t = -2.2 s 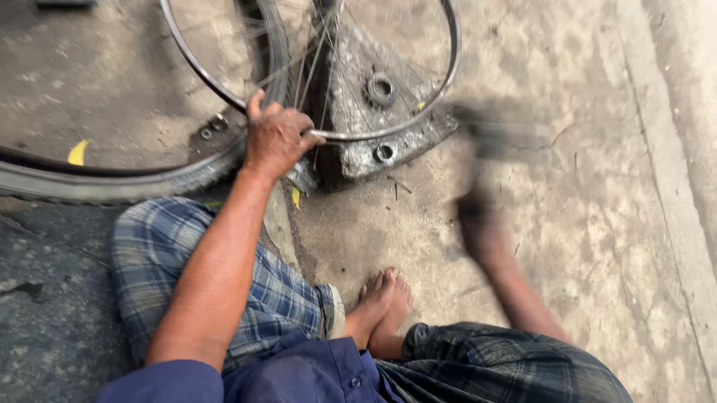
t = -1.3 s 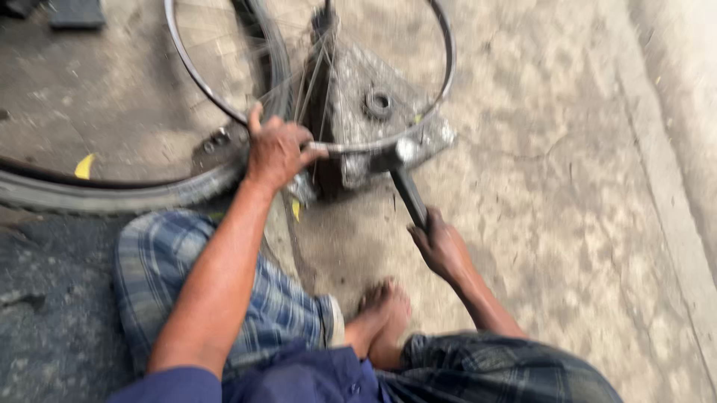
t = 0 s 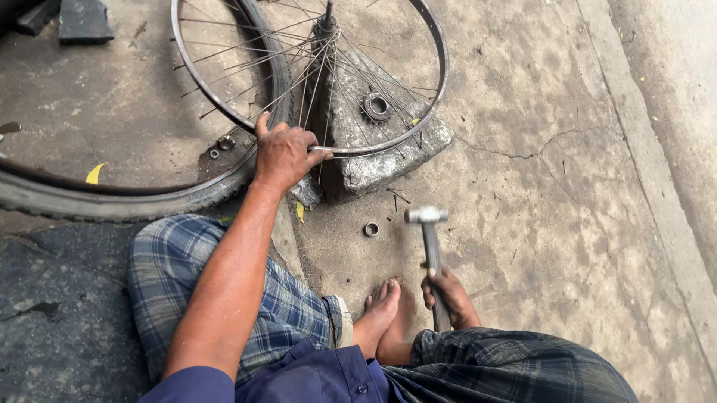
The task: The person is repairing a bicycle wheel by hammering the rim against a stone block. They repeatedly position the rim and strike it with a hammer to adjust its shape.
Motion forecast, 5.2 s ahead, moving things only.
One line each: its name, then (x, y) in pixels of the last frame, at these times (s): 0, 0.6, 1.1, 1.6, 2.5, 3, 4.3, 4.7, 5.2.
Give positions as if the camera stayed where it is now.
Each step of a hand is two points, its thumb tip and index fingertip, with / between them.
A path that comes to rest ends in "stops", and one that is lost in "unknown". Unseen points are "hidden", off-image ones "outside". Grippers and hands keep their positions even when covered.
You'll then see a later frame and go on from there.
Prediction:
spoked bicycle wheel rim: (318, 40) (325, 63) (331, 46) (331, 47) (313, 82) (311, 93) (296, 73) (301, 66) (322, 71)
steel hammer: (431, 249) (440, 263) stops
small metal bearing ring: (371, 229) (371, 229) (378, 249) (406, 174) (352, 156) (334, 176) hidden hidden hidden
left hand: (330, 158)/(314, 152) (307, 184)/(292, 176) (314, 167)/(298, 157) (311, 165)/(295, 153) (346, 221)/(343, 202) (353, 231)/(352, 215) (287, 206)/(294, 189) (313, 180)/(318, 164) (337, 171)/(342, 164)
right hand: (431, 270)/(422, 265) (405, 264)/(413, 245) (378, 260)/(375, 247) (400, 183)/(415, 157) (403, 252)/(419, 244) (331, 205)/(348, 195) (334, 187)/(337, 175) (357, 201)/(361, 188) (380, 198)/(388, 183)

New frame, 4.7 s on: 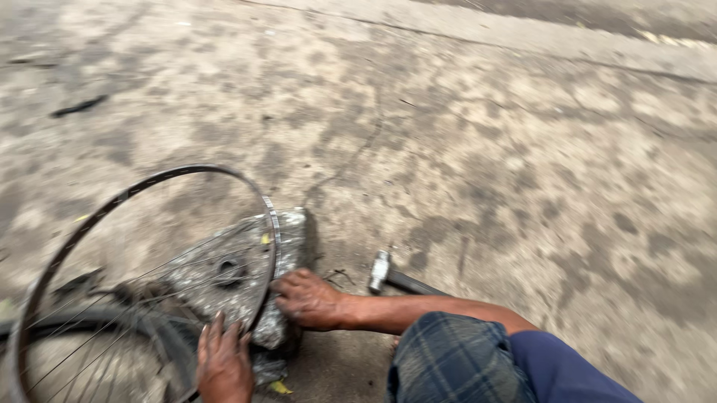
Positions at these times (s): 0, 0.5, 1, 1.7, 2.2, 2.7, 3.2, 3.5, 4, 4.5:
spoked bicycle wheel rim: (143, 300) (156, 287) (148, 286) (135, 286) (123, 290) (129, 288) (129, 286) (131, 284) (124, 287) (128, 293)
steel hammer: (403, 281) (403, 281) (403, 281) (403, 281) (403, 281) (403, 281) (403, 281) (379, 276) (390, 273) (323, 261)
small metal bearing ring: hidden hidden (328, 301) (328, 301) (328, 300) (321, 271) (280, 268) stops
left hand: (247, 339)/(238, 324) (248, 319)/(246, 310) (251, 313)/(247, 306) (247, 317)/(242, 310) (242, 316)/(237, 309) (238, 319)/(234, 312) (248, 317)/(242, 310) (247, 316)/(241, 310) (242, 322)/(236, 313) (246, 324)/(238, 318)
right hand: (289, 311)/(281, 300) (296, 293)/(291, 275) (301, 293)/(299, 271) (315, 271)/(314, 254) (340, 304)/(329, 290) (320, 280)/(317, 267) (297, 276)/(291, 253) (380, 269)/(386, 250) (414, 280)/(423, 271) (378, 270)/(376, 252)

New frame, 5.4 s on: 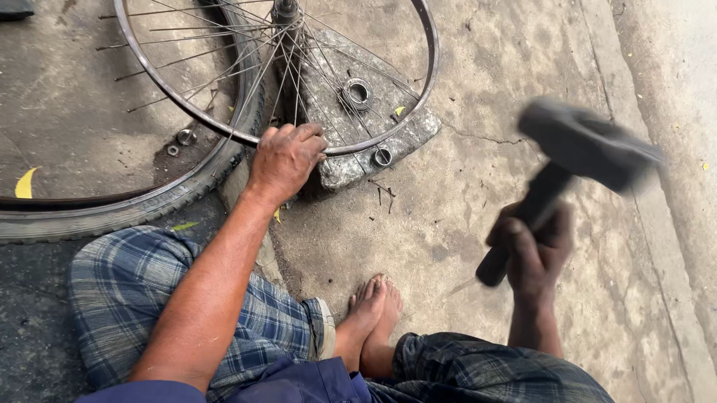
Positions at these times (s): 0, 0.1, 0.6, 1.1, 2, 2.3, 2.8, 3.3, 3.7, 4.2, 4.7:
spoked bicycle wheel rim: (282, 22) (284, 29) (287, 31) (276, 55) (291, 60) (296, 52) (298, 34) (296, 27) (297, 29) (282, 22) (289, 20)
steel hammer: (553, 181) (553, 193) (467, 195) (451, 249) (448, 254) (448, 254) (448, 254) (448, 254) (439, 257) (463, 226) (402, 202)
small metal bearing ring: (383, 157) (383, 157) (383, 157) (415, 187) (459, 229) (395, 189) (375, 178) (370, 170) stops
left hand: (323, 160)/(323, 149) (322, 161)/(323, 150) (326, 159)/(323, 153) (323, 163)/(324, 153) (326, 162)/(328, 149) (333, 160)/(333, 151) (334, 159)/(334, 152) (337, 163)/(338, 151) (340, 161)/(338, 149) (329, 154)/(327, 151) (334, 157)/(329, 152)
right hand: (507, 223)/(523, 207) (488, 214)/(509, 193) (453, 216)/(458, 197) (441, 252)/(436, 253) (448, 234)/(460, 221) (394, 200)/(401, 178) (372, 188)/(380, 172) (396, 205)/(409, 186) (432, 274)/(443, 280) (454, 249)/(458, 242) (417, 234)/(421, 206)

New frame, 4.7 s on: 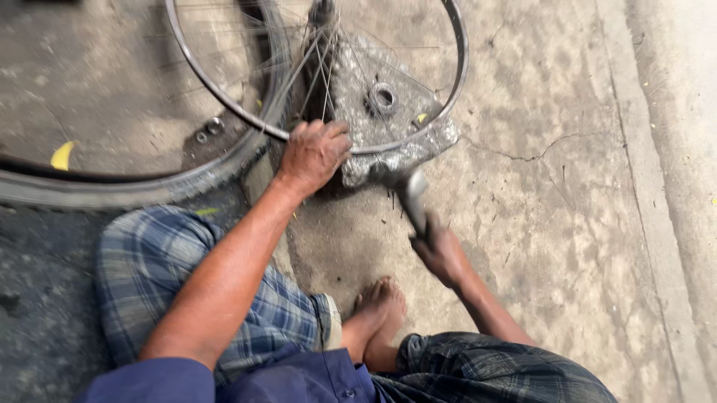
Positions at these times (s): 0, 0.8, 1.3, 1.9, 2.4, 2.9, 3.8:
spoked bicycle wheel rim: (319, 22) (314, 80) (328, 86) (326, 45) (328, 34) (321, 24) (315, 38)
steel hammer: (411, 204) (440, 234) (446, 260) (446, 260) (446, 260) (447, 250) (434, 210)
right hand: (420, 238)/(427, 211) (440, 250)/(434, 247) (409, 245)/(421, 227) (383, 192)/(393, 172) (423, 231)/(437, 222) (440, 264)/(440, 267) (427, 229)/(435, 201)

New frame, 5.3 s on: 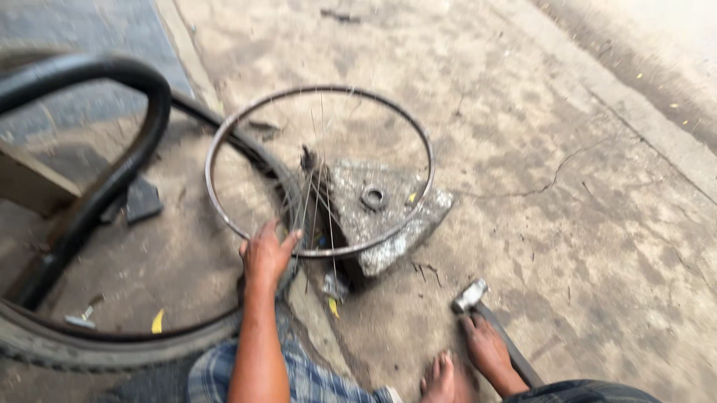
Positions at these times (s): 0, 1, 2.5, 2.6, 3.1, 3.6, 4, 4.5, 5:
small metal bearing ring: hidden hidden hidden hidden hidden hidden hidden (423, 254) (422, 220)
left hand: (298, 230)/(274, 216) (211, 215)/(226, 207) (309, 251)/(277, 253) (324, 254)/(296, 257) (366, 262)/(340, 261) (326, 245)/(312, 230) (340, 259)/(313, 220) (341, 262)/(316, 225) (332, 257)/(320, 224)
right hand: (472, 335)/(465, 319) (450, 329)/(453, 324) (447, 331)/(452, 326) (448, 331)/(454, 325) (452, 327)/(458, 323) (452, 326)/(459, 325) (448, 308)/(446, 317) (430, 264)/(427, 259) (429, 232)/(425, 227)

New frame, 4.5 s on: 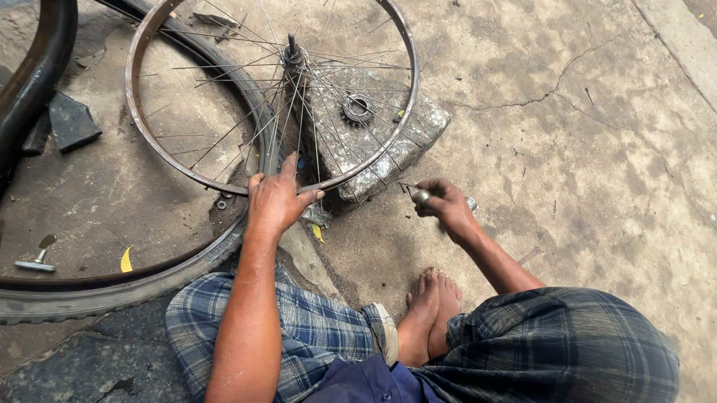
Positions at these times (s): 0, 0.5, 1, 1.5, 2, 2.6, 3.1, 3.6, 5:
spoked bicycle wheel rim: (286, 69) (292, 71) (296, 71) (289, 67) (283, 75) (287, 84) (283, 76) (284, 92) (288, 81)
steel hammer: (468, 219) (468, 219) (468, 219) (479, 239) (491, 209) (428, 186) (468, 237) (484, 231) (484, 231)
small metal bearing ring: (421, 198) (425, 152) (439, 144) (392, 170) (392, 170) (392, 170) (392, 170) (392, 170) (387, 153)
left hand: (322, 196)/(291, 154) (312, 191)/(295, 153) (308, 195)/(286, 160) (309, 193)/(285, 161) (306, 195)/(283, 161) (307, 197)/(285, 163) (310, 199)/(287, 166) stops
right hand: (420, 195)/(418, 189) (420, 159)/(416, 153) (418, 168)/(422, 148) (473, 257)/(496, 239) (485, 227)/(485, 223) (437, 210)/(439, 197) (477, 252)/(471, 245) (478, 199)/(489, 181) (411, 171)/(422, 130)

